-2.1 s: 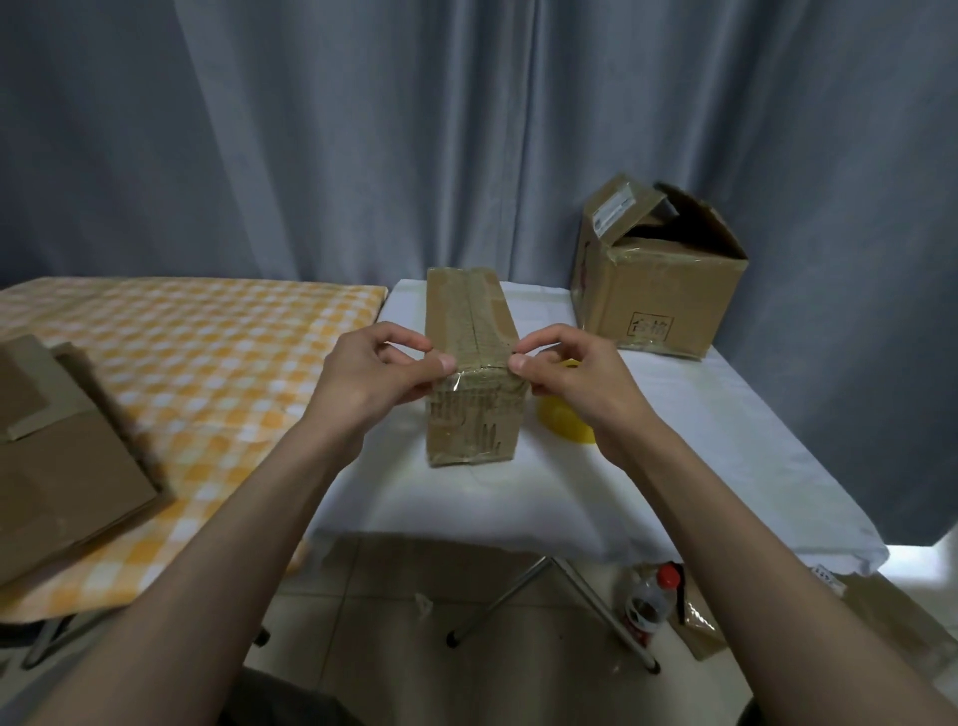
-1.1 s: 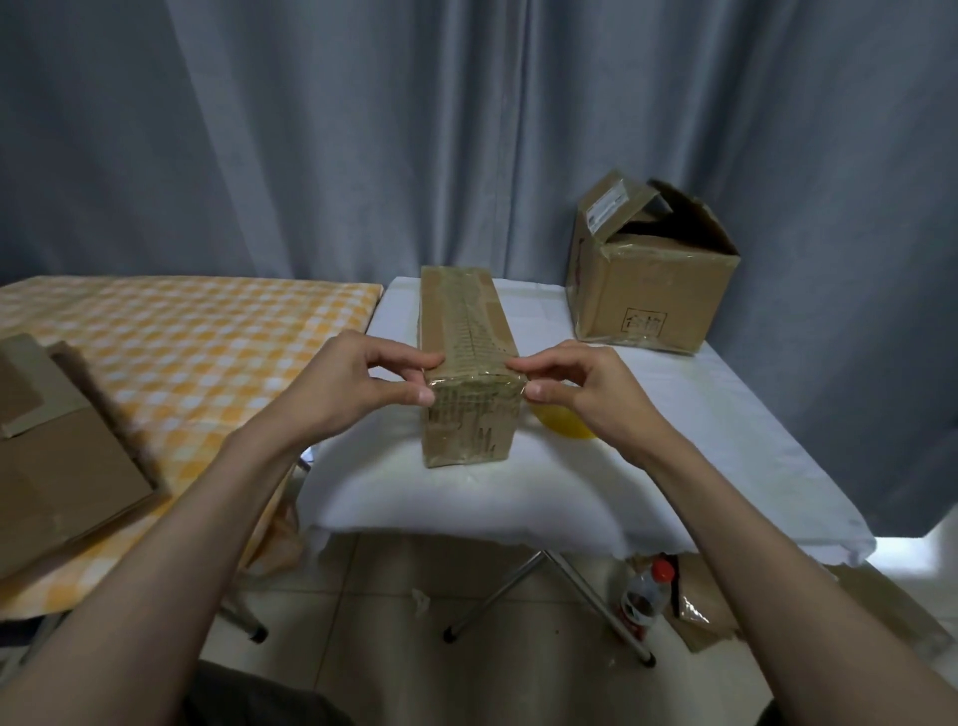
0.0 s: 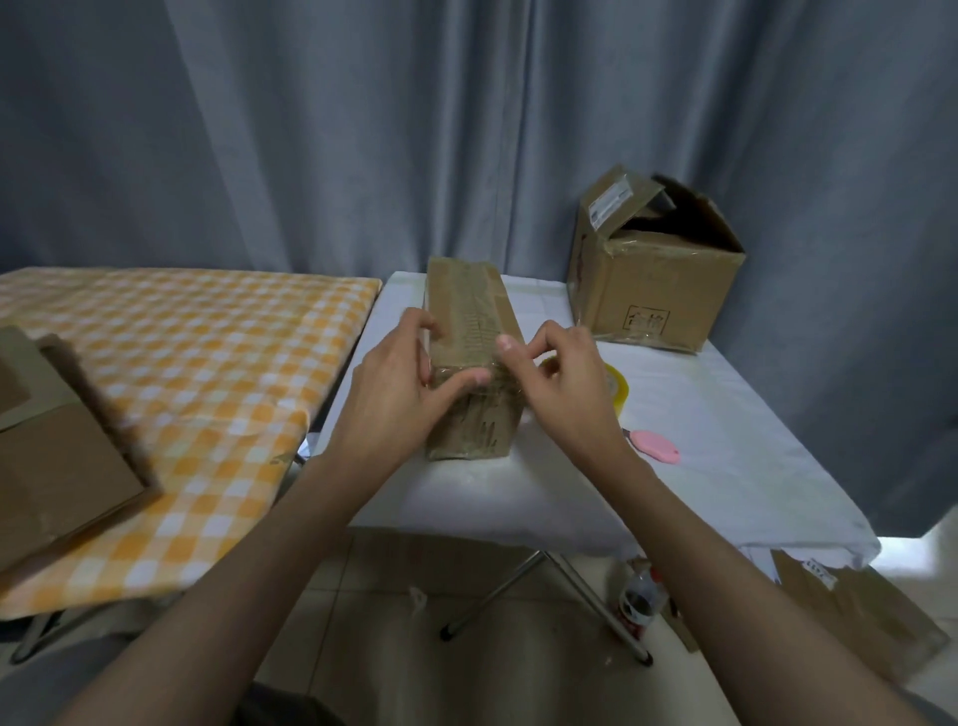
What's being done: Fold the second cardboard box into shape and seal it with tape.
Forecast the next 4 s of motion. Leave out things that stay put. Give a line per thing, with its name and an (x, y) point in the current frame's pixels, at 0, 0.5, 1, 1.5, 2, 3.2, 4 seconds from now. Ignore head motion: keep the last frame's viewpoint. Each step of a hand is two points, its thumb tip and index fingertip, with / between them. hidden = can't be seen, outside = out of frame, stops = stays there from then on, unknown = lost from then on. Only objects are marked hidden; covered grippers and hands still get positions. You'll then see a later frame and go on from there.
narrow printed cardboard box: (472, 356) (464, 354) (436, 368) (461, 336) (479, 331) (550, 231) (527, 223)
left hand: (485, 363)/(443, 331) (449, 355)/(436, 315) (401, 354)/(343, 384) (435, 365)/(399, 347) (450, 353)/(417, 316) (522, 313)/(498, 261) (43, 339)/(2, 309)
right hand: (499, 340)/(522, 365) (482, 392)/(480, 397) (509, 321)/(537, 298) (477, 353)/(495, 349) (472, 354)/(492, 324) (571, 301)/(576, 283) (221, 337)/(249, 300)

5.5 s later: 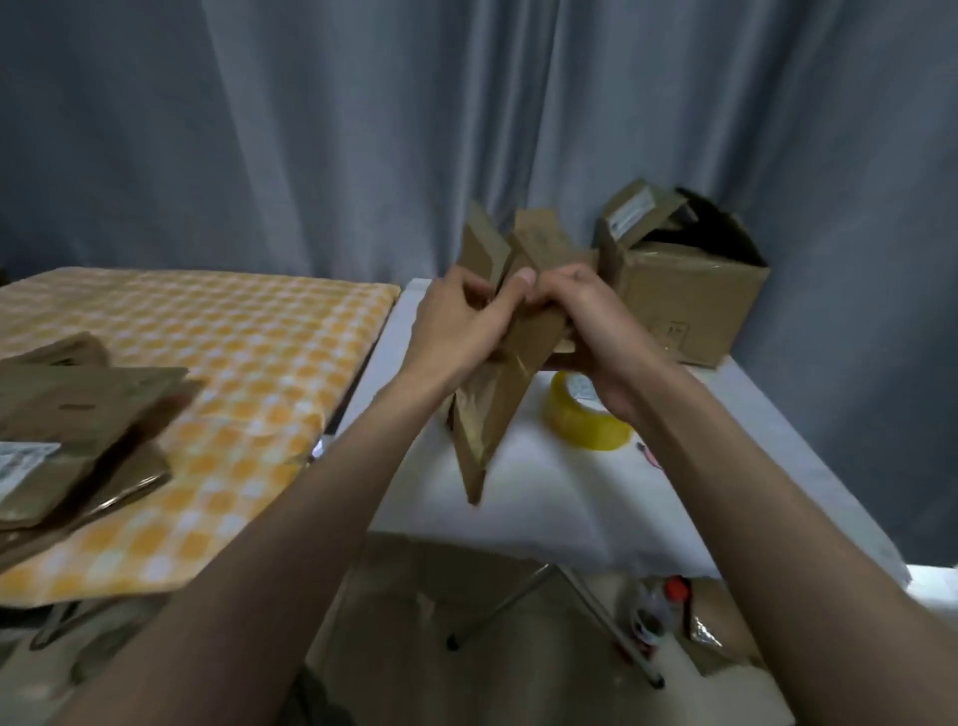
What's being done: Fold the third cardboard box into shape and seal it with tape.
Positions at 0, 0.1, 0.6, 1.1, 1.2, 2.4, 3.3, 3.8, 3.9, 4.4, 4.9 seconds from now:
plain brown cardboard box: (501, 359) (506, 360) (500, 370) (472, 360) (478, 363) (496, 372) (484, 381) (494, 384) (494, 388) (494, 389) (501, 384)
left hand: (531, 264)/(503, 297) (540, 252)/(511, 297) (510, 261)/(504, 289) (425, 253)/(437, 237) (413, 257)/(434, 236) (421, 279)/(465, 266) (519, 324)/(481, 220) (521, 331)/(485, 278) (520, 332)/(482, 277) (417, 215)/(441, 262) (497, 297)/(470, 267)
right hand: (526, 288)/(529, 290) (537, 262)/(517, 288) (528, 255)/(509, 299) (532, 284)/(537, 297) (552, 295)/(568, 300) (585, 299)/(569, 280) (535, 341)/(570, 278) (557, 243)/(544, 242) (526, 277)/(511, 256) (508, 302)/(503, 273) (524, 305)/(545, 273)

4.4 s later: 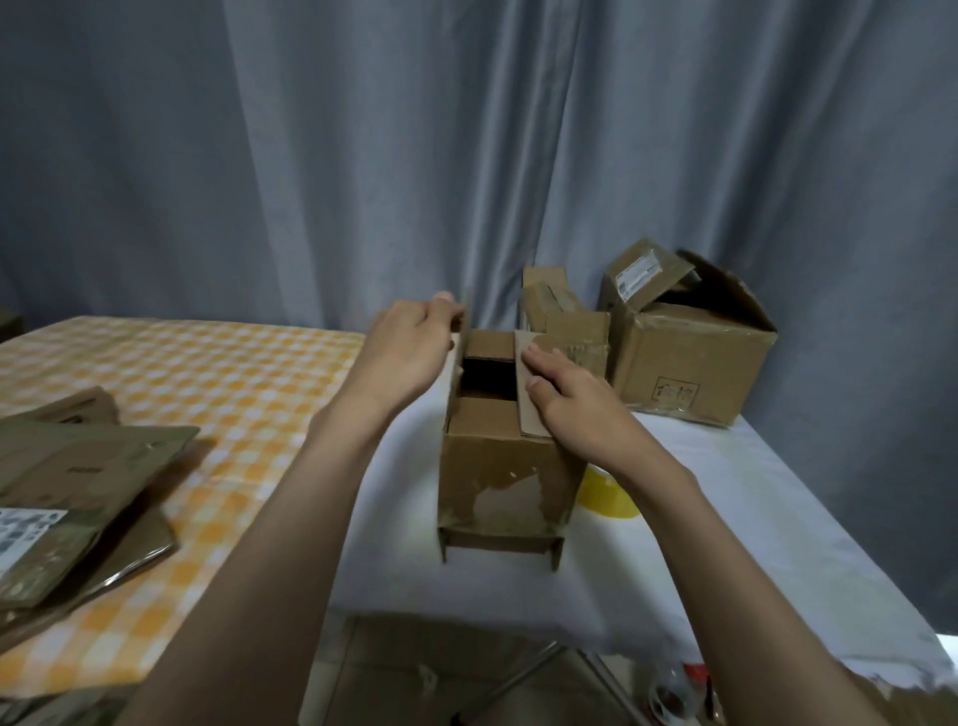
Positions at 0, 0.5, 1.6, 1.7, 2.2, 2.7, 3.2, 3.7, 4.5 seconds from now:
plain brown cardboard box: (506, 446) (517, 443) (487, 467) (486, 467) (474, 473) (485, 476) (498, 485) (507, 479) (507, 478)
yellow tape roll: (606, 493) (606, 493) (606, 493) (606, 493) (615, 480) (616, 441) (595, 403) (602, 415) (632, 419)
left hand: (444, 290)/(464, 331) (518, 365)/(490, 334) (482, 413)/(455, 372) (477, 412)/(462, 374) (519, 509)/(496, 396) (561, 482)/(503, 401) (538, 391)/(520, 391) (566, 390)/(562, 376) (519, 350)/(526, 370)
right hand: (530, 371)/(522, 340) (545, 373)/(563, 340) (501, 412)/(516, 385) (495, 412)/(515, 380) (586, 455)/(592, 440) (616, 445)/(614, 445) (612, 407)/(597, 386) (610, 415)/(595, 384) (579, 342)/(613, 383)

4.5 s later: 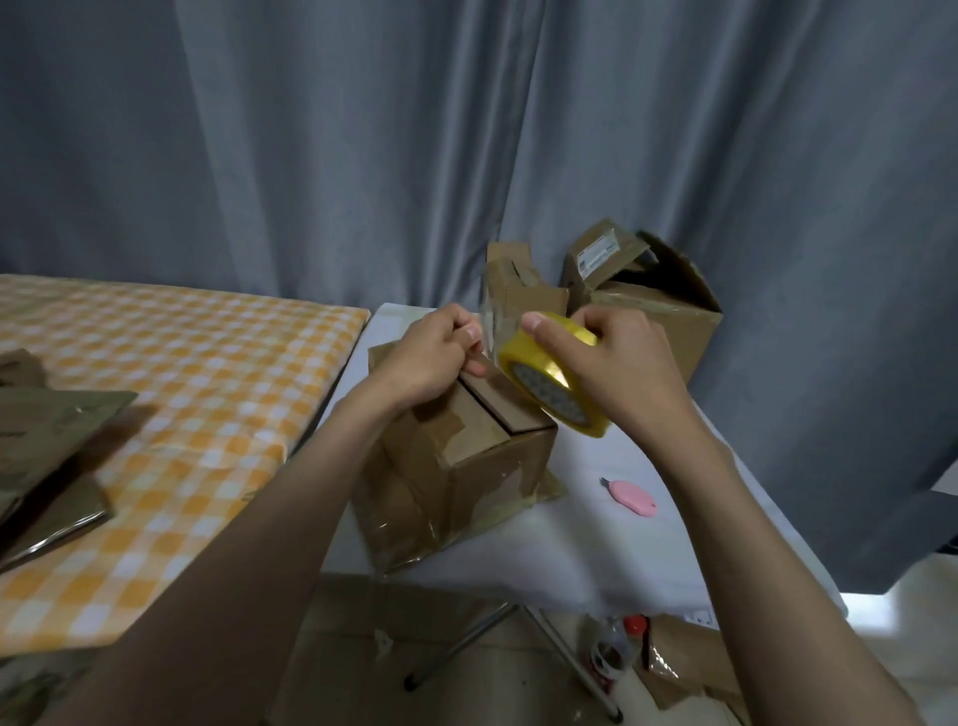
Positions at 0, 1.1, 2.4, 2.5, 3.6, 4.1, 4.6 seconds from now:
plain brown cardboard box: (457, 446) (473, 469) (473, 469) (473, 469) (473, 484) stops
yellow tape roll: (554, 376) (510, 337) (523, 362) (522, 362) (513, 359) (548, 375) (587, 387)
left hand: (472, 321)/(478, 340) (400, 352)/(409, 372) (409, 359)/(395, 370) (413, 365)/(399, 379) (458, 417)/(460, 362) (458, 416)/(468, 364) (478, 416)/(491, 374)
right hand: (527, 312)/(560, 354) (529, 349)/(533, 337) (546, 372)/(565, 332) (545, 373)/(564, 332) (523, 361)/(555, 333) (566, 371)/(571, 337) (596, 388)/(623, 353)

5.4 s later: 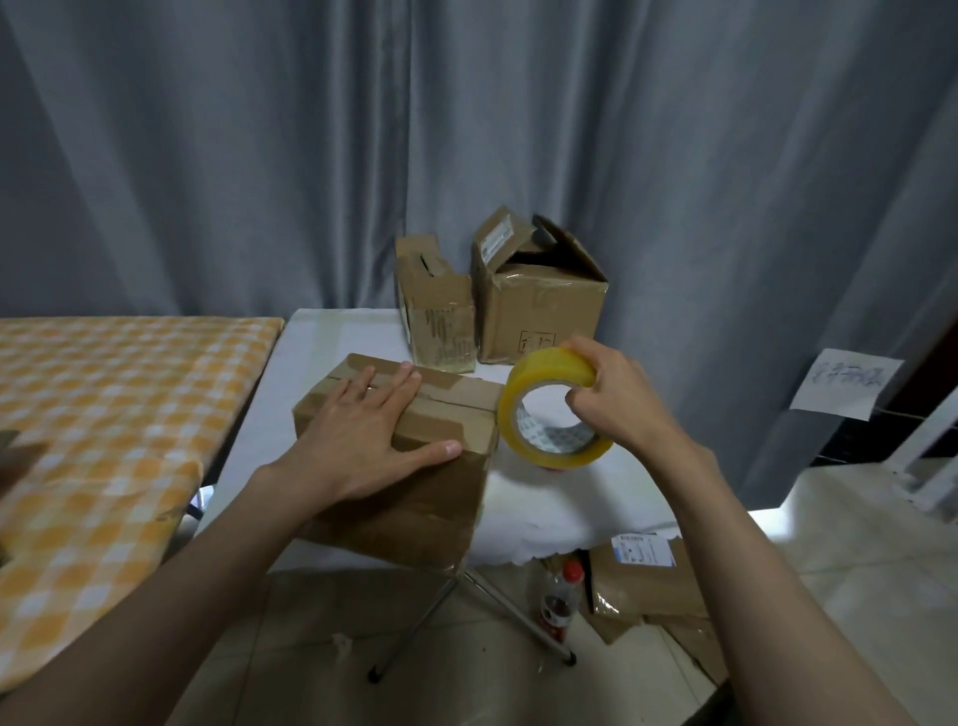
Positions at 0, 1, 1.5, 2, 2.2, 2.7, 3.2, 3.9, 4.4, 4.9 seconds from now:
plain brown cardboard box: (397, 457) (344, 423) (346, 421) (342, 415) (343, 409) (341, 401) (338, 408) stops
yellow tape roll: (555, 409) (460, 429) (470, 462) (456, 454) (459, 454) (472, 460) (474, 461) (470, 461) (470, 459) (467, 469)
small pink box cutter: (536, 454) (536, 454) (536, 454) (536, 454) (536, 455) (500, 366) (449, 384) (499, 385) hidden hidden
left hand: (451, 443)/(419, 365) (411, 411)/(384, 349) (395, 408)/(382, 348) (414, 370)/(379, 357) (460, 401)/(380, 360) (475, 417)/(383, 350) (472, 416)/(385, 354) (471, 416)/(381, 354) (470, 414)/(385, 352) (416, 371)/(377, 385)
right hand: (582, 390)/(553, 358) (455, 401)/(471, 402) (456, 441)/(480, 431) (534, 409)/(526, 418) (527, 449)/(547, 459) (486, 364)/(505, 363) (452, 390)/(439, 380) (496, 390)/(485, 381) (440, 392)/(438, 408) (437, 408)/(443, 410)

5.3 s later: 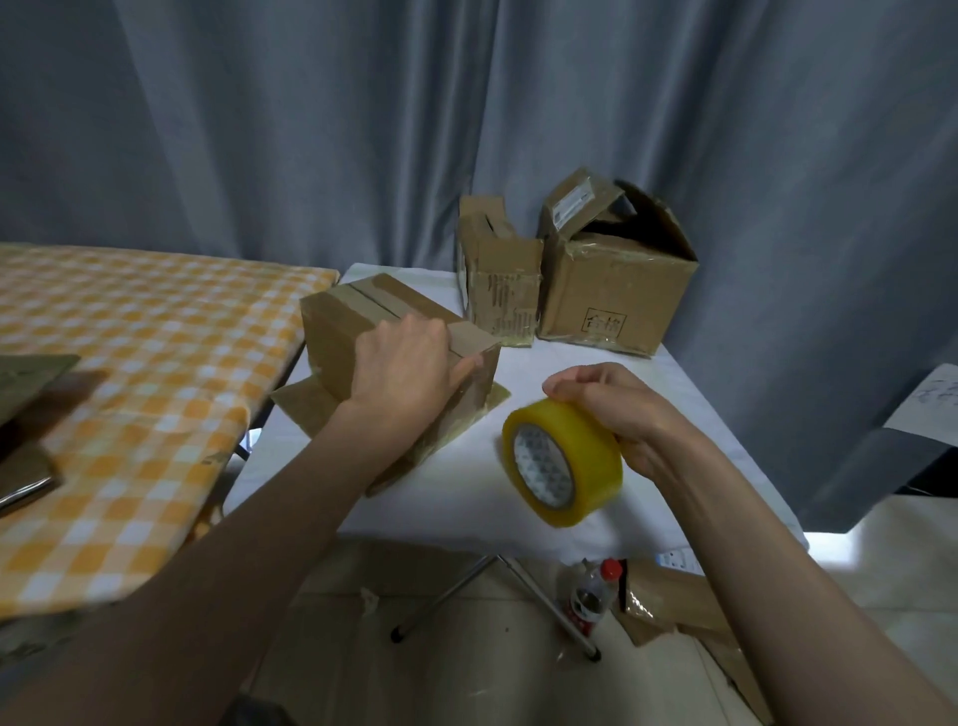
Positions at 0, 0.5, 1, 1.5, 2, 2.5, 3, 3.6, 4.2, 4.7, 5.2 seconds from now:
plain brown cardboard box: (395, 374) (393, 362) (370, 352) (370, 352) (393, 366) (384, 375) (399, 404) (406, 417) (406, 419) (407, 419) (400, 378)
yellow tape roll: (560, 461) (527, 438) (521, 428) (544, 407) (537, 366) (547, 365) stops
left hand: (484, 349)/(435, 353) (474, 364)/(448, 278) (514, 352)/(519, 358) (525, 332)/(519, 330) (474, 361)/(451, 303) (468, 381)/(456, 311) (500, 359)/(485, 343) (361, 324)/(350, 303) (355, 339)/(341, 344) (373, 329)/(347, 345) (321, 254)/(324, 292)
right hand: (546, 386)/(539, 390) (542, 376)/(533, 374) (521, 387)/(533, 344) (547, 362)/(545, 357) (529, 365)/(531, 347) (480, 314)/(496, 332) (512, 328)/(513, 325) (496, 350)/(510, 322) (505, 353)/(518, 342) (492, 345)/(498, 351) (504, 303)/(500, 309)

